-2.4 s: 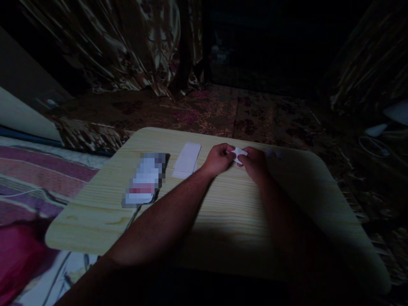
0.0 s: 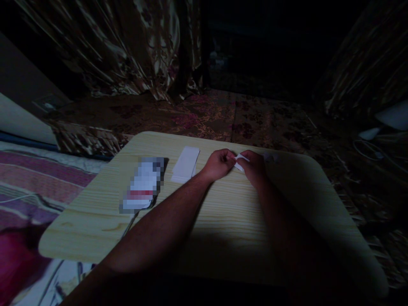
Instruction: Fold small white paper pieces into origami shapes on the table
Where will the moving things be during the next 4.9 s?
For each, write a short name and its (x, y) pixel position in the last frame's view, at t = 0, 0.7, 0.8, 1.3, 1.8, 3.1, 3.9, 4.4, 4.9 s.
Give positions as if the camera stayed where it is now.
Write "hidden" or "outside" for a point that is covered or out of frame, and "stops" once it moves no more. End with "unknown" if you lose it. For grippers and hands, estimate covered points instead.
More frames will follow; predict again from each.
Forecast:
small folded white paper: (240, 161) (240, 163) (240, 164) (239, 164) (238, 159) (233, 155) (230, 151) stops

